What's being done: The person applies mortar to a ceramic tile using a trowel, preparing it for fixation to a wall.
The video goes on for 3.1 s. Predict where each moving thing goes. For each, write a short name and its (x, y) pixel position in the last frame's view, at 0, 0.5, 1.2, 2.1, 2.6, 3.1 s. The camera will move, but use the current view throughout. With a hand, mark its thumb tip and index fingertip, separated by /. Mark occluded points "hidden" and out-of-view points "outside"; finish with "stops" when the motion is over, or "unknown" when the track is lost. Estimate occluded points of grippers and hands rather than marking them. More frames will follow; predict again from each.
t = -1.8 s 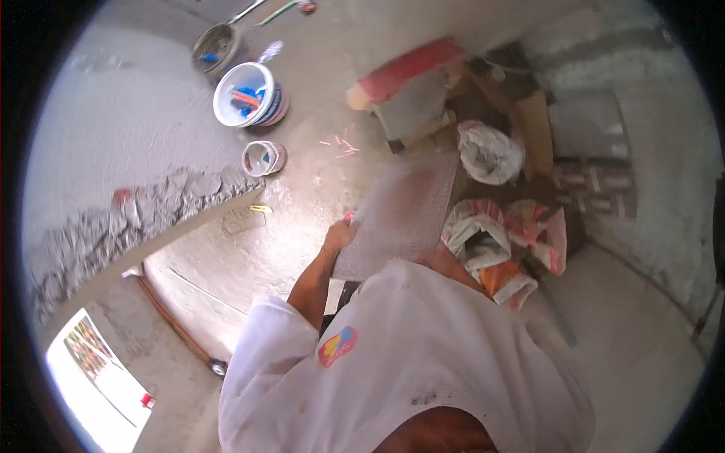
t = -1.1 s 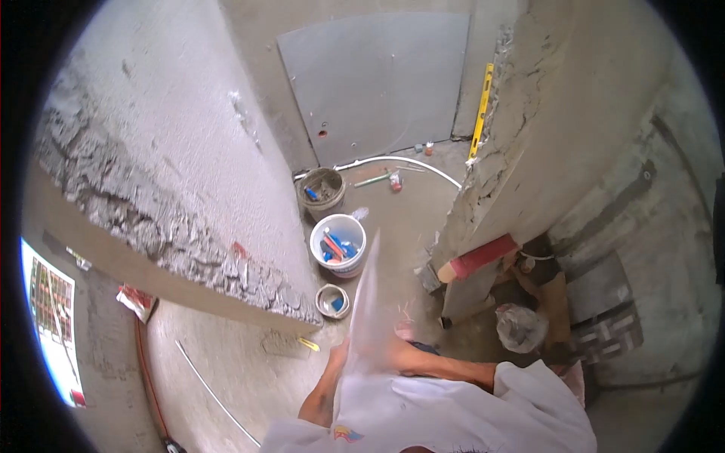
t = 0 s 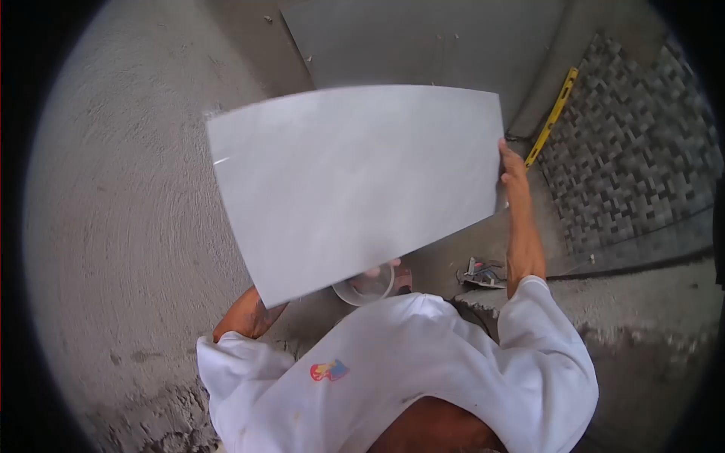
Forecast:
large grey ceramic tile: (357, 181) (431, 94) (432, 10) (497, 31) (506, 10) (495, 11)
left hand: (372, 233)/(384, 234) (366, 124)/(388, 114) outside (502, 37)/(505, 32) (488, 47)/(488, 45) (477, 51)/(477, 49)
right hand: (500, 139)/(495, 147) (531, 132)/(525, 131) (505, 77)/(485, 77) (479, 56)/(462, 64) (474, 40)/(463, 50) (463, 47)/(453, 56)

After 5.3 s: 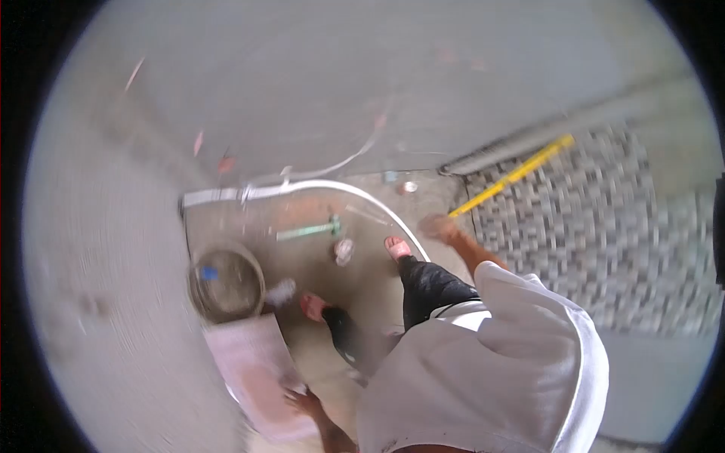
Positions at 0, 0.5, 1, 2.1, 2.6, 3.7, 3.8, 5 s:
large grey ceramic tile: (258, 377) (269, 358) stops
yellow spirit level: (512, 177) (512, 177) (563, 176) (617, 63) (642, 64) (636, 56) (634, 55) (539, 161)
left hand: (310, 388)/(284, 388) (359, 330)/(342, 330) (382, 293)/(371, 295) (536, 106)/(528, 85) (537, 101)/(533, 90) (532, 102)/(532, 89) (538, 101)/(539, 89) (439, 278)/(429, 287)
right hand: (429, 233)/(424, 227) (544, 155)/(551, 158) (586, 156)/(593, 164) (635, 42)/(630, 45) (630, 33)/(629, 38) (630, 33)/(628, 38) (632, 38)/(630, 44) (532, 161)/(529, 162)

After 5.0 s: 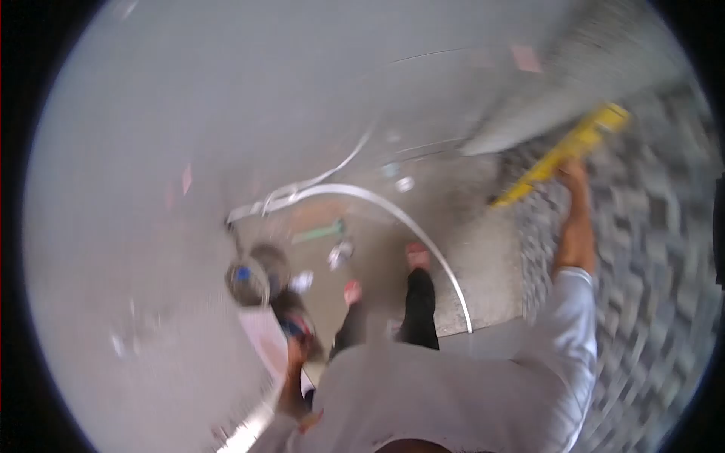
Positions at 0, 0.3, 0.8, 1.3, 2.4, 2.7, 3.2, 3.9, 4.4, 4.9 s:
yellow spirit level: (563, 155) (439, 222) stops
blue-handled trowel: (244, 273) (244, 273) (244, 273) (244, 273) (227, 283) (227, 292) (230, 296) (252, 286) stops
left hand: (311, 334)/(308, 336) (315, 348)/(315, 349) (313, 372)/(315, 371) (242, 304)/(243, 302) (232, 290)/(227, 281) (227, 295)/(225, 288) (234, 303)/(229, 294) (252, 290)/(253, 291) (255, 277)/(258, 278) (249, 288)/(250, 290)
right hand: (561, 150)/(559, 150) (563, 179)/(568, 177) (303, 292)/(307, 286) (288, 314)/(290, 309) (275, 274)/(281, 273) (246, 250)/(252, 255) (241, 251)/(247, 253) (273, 292)/(276, 286) stops

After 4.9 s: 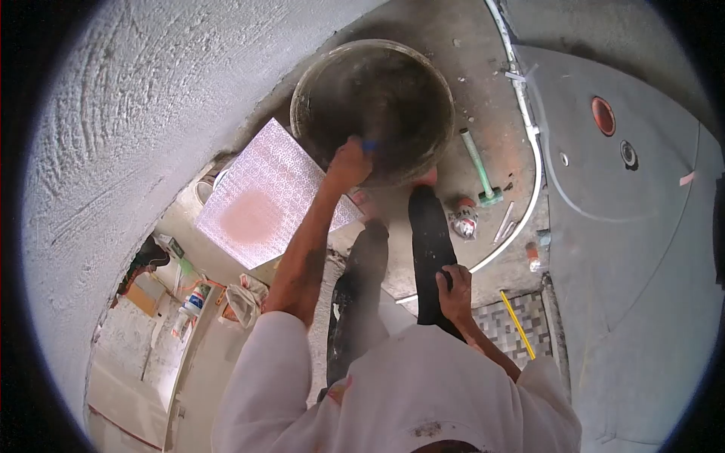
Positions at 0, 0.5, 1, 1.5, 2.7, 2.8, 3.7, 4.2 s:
blue-handled trowel: (372, 138) (375, 130) (378, 122) (254, 254) (395, 120) (395, 121) (251, 259) (312, 137)
left hand: (367, 150)/(359, 143) (379, 127)/(376, 122) (383, 136)/(379, 131) (276, 256)/(267, 246) (391, 133)/(385, 129) (400, 132)/(392, 130) (265, 261)/(255, 255) (344, 126)/(343, 120)
right hand: (442, 277)/(448, 270) (444, 275)/(448, 271) (435, 283)/(437, 283) (401, 296)/(407, 297) (448, 276)/(450, 274) (446, 276)/(449, 274) (410, 296)/(412, 296) (438, 286)/(441, 286)

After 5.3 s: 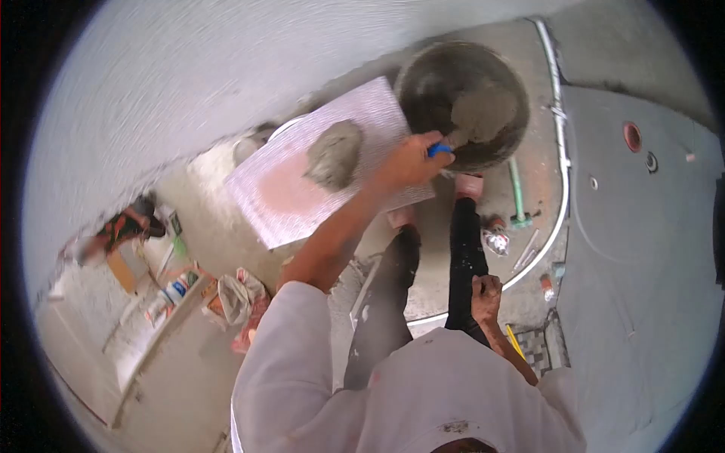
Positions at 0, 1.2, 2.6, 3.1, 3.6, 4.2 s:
large grey ceramic tile: (326, 164) (313, 176) (317, 175) (318, 178) (316, 175) (315, 172)
blue-handled trowel: (458, 136) (250, 231) (352, 189) (354, 213) (377, 156) (364, 160)
left hand: (443, 157)/(438, 145) (252, 240)/(254, 241) (341, 187)/(357, 195) (346, 215)/(362, 220) (363, 158)/(377, 160) (358, 154)/(371, 160)
right hand: (476, 281)/(478, 285) (418, 186)/(431, 189) (423, 192)/(433, 188) (431, 199)/(430, 178) (431, 209)/(428, 191) (429, 204)/(430, 179)

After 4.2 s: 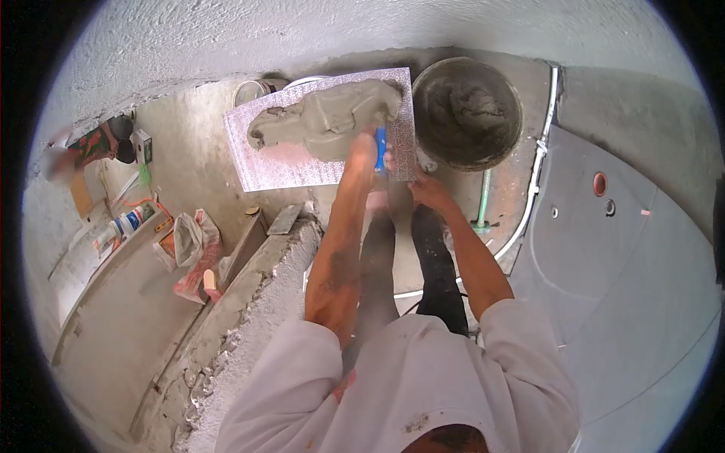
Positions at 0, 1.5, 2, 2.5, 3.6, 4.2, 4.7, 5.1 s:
blue-handled trowel: (379, 131) (344, 176) (319, 180) (378, 207) (345, 125) (356, 188) (333, 127) (262, 145)
left hand: (376, 124)/(385, 133) (343, 166)/(338, 178) (319, 169)/(322, 181) (372, 207)/(380, 223) (359, 110)/(351, 128) (355, 204)/(347, 204) (333, 144)/(324, 142) (260, 158)/(254, 156)
right hand: (412, 186)/(418, 165) (415, 188)/(416, 171) (413, 194)/(413, 186) (421, 194)/(423, 179) (449, 246)/(450, 232) (459, 254)/(458, 243) (453, 263)/(451, 247) (422, 274)/(427, 262)

